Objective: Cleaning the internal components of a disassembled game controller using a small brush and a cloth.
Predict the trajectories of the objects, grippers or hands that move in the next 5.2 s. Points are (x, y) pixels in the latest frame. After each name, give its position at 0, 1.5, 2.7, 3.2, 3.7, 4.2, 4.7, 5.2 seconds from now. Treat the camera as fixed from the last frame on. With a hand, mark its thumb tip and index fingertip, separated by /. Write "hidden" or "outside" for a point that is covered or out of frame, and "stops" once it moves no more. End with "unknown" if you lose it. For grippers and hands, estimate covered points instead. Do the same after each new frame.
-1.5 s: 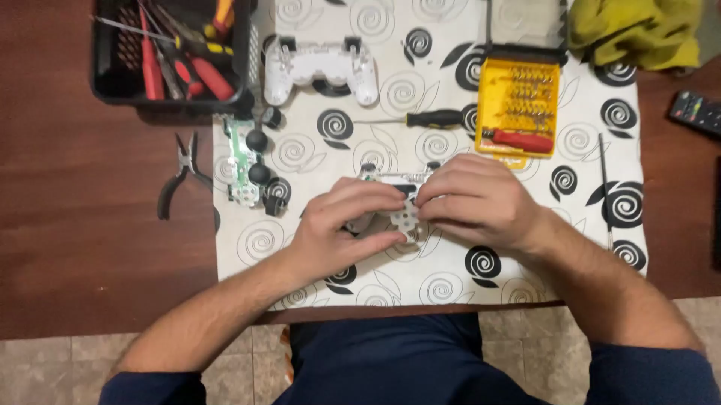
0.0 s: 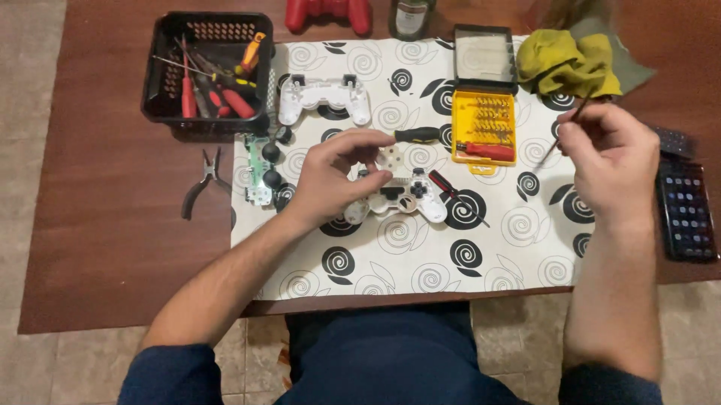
translucent rubber button pad: (391, 158) (405, 150) (402, 161) (391, 156) (389, 152) (391, 153) (392, 151) (397, 154)
thin black paintbrush: (567, 127) (503, 145) (491, 165) (477, 162) (474, 162) (480, 165) (473, 166) (472, 166)
left hand: (389, 174)/(390, 142) (404, 164)/(404, 135) (397, 172)/(398, 146) (390, 163)/(391, 144) (388, 164)/(387, 142) (388, 164)/(386, 141) (389, 163)/(386, 141) (392, 169)/(389, 144)
right hand: (564, 124)/(567, 119) (511, 155)/(502, 150) (488, 171)/(471, 168) (482, 177)/(466, 166) (477, 174)/(462, 167) (483, 174)/(466, 170) (481, 174)/(465, 171) (473, 178)/(458, 171)

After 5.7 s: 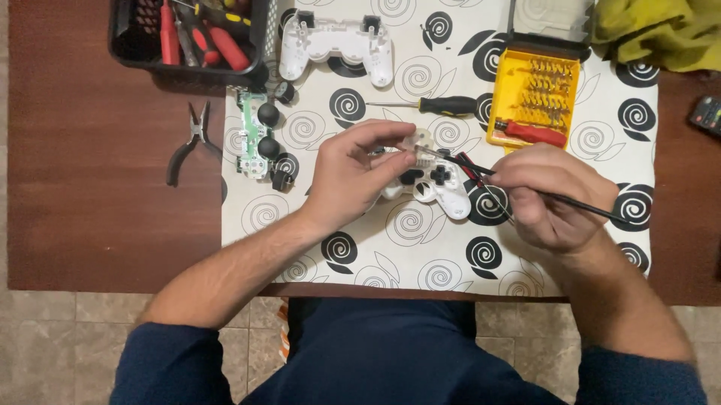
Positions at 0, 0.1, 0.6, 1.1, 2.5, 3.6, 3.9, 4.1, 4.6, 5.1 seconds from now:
translucent rubber button pad: (420, 143) (421, 143) (410, 136) (413, 137) (415, 139) (415, 134) (413, 131) (410, 128) stops
thin black paintbrush: (522, 185) (512, 181) (520, 184) (526, 178) (504, 176) (508, 174) (507, 174) (502, 174) (509, 173) (516, 176)
left hand: (412, 160)/(411, 127) (413, 161)/(412, 127) (404, 150)/(402, 119) (407, 153)/(404, 121) (411, 159)/(412, 125) (405, 149)/(411, 119) (404, 147)/(408, 119) (402, 144)/(404, 117) (399, 140)/(400, 115) (397, 138)/(399, 114)
right hand: (520, 192)/(499, 176) (511, 186)/(493, 172) (518, 192)/(499, 176) (531, 184)/(506, 173) (502, 185)/(485, 170) (511, 175)/(490, 166) (511, 175)/(490, 166) (504, 177)/(485, 168) (513, 174)/(491, 166) (520, 177)/(495, 170)

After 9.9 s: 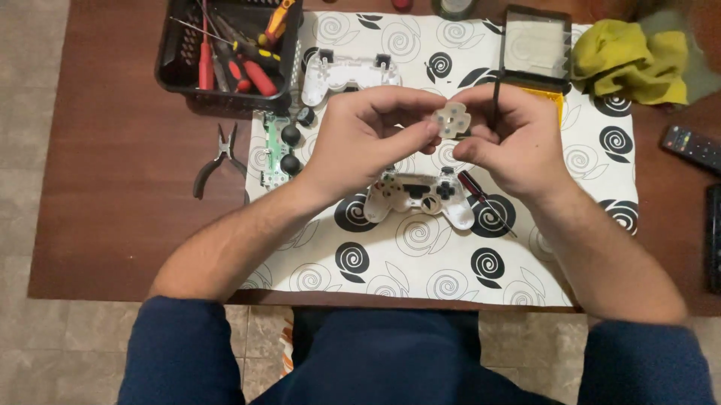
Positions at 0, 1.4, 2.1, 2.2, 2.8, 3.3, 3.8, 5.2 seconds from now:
translucent rubber button pad: (452, 119) (448, 135) (446, 135) (441, 133) (444, 123) (445, 122) (448, 129) (462, 187)
thin black paintbrush: (496, 107) (497, 121) (496, 133) (497, 130) (507, 127) (504, 125) (507, 124) (525, 163)
left hand: (438, 128)/(444, 105) (428, 138)/(438, 139) (443, 128)/(445, 136) (439, 123)/(446, 137) (423, 101)/(434, 94) (442, 147)/(444, 98) (442, 156)/(444, 105) (444, 207)/(445, 172)
right hand: (446, 146)/(455, 105) (482, 127)/(451, 121) (443, 127)/(442, 144) (448, 123)/(443, 143) (461, 121)/(455, 134) (464, 127)/(460, 126) (467, 130)/(463, 126) (474, 222)/(478, 151)

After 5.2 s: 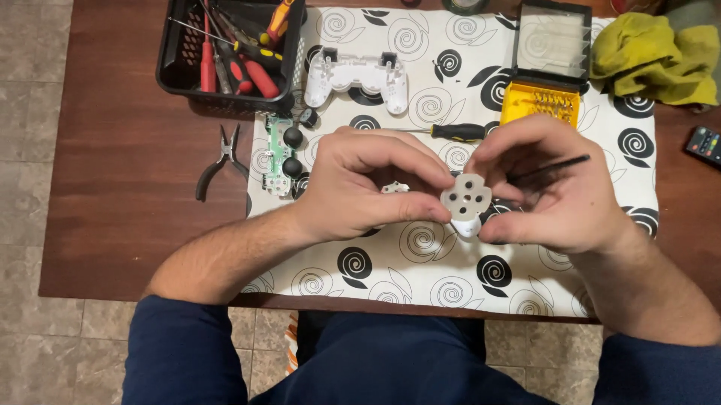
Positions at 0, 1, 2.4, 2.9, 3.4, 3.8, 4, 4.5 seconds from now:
translucent rubber button pad: (466, 197) (471, 195) (472, 166) (467, 164) (465, 166) (465, 162) (462, 167) (461, 177)
thin black paintbrush: (535, 172) (540, 180) (540, 152) (533, 149) (533, 151) (532, 149) (531, 156) (545, 190)
left hand: (446, 219)/(448, 182) (449, 220)/(451, 183) (448, 175)/(449, 173) (446, 168)/(445, 169) (452, 173)/(452, 145) (443, 188)/(452, 172) (439, 191)/(447, 173) (438, 201)/(454, 181)
right hand: (479, 234)/(485, 159) (465, 207)/(470, 175) (483, 184)/(480, 153) (487, 177)/(477, 162) (482, 175)/(478, 166) (476, 174)/(476, 155) (462, 201)/(492, 148) (474, 184)/(476, 165)

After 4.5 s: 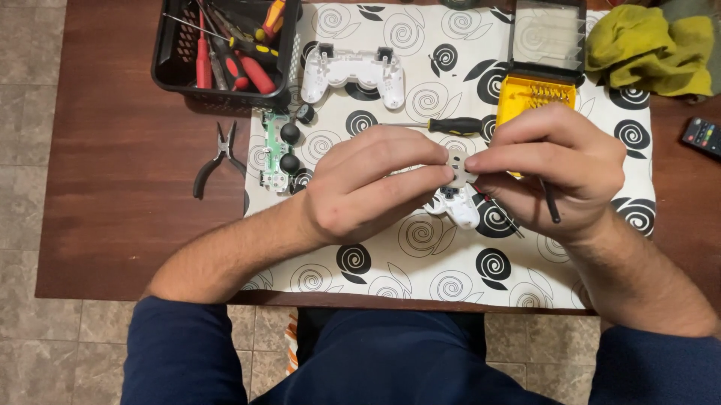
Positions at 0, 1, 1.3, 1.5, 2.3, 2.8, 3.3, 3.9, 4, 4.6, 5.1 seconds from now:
translucent rubber button pad: (458, 168) (464, 180) (464, 182) (467, 180) (469, 197) (465, 197) (468, 199) (459, 204) (457, 205) (454, 210) (458, 189)
thin black paintbrush: (543, 180) (538, 191) (539, 194) (534, 189) (540, 206) (537, 204) (537, 205) (533, 210) (531, 214) (530, 221) (536, 204)
left hand: (436, 191)/(451, 171) (445, 217)/(460, 202) (444, 221)/(461, 205) (449, 221)/(449, 213) (442, 260)/(444, 240) (446, 265)/(444, 244) (438, 267)/(441, 244) (426, 235)/(432, 224) (429, 234)/(432, 222) (420, 237)/(427, 229) (448, 178)/(435, 142)
right hand: (471, 176)/(473, 157) (467, 209)/(482, 171) (470, 212)/(483, 175) (467, 207)/(499, 178) (472, 214)/(485, 198) (475, 220)/(485, 194) (476, 225)/(488, 197) (465, 225)/(471, 202) (459, 222)/(464, 206) (466, 220)/(463, 211) (469, 189)/(465, 192)

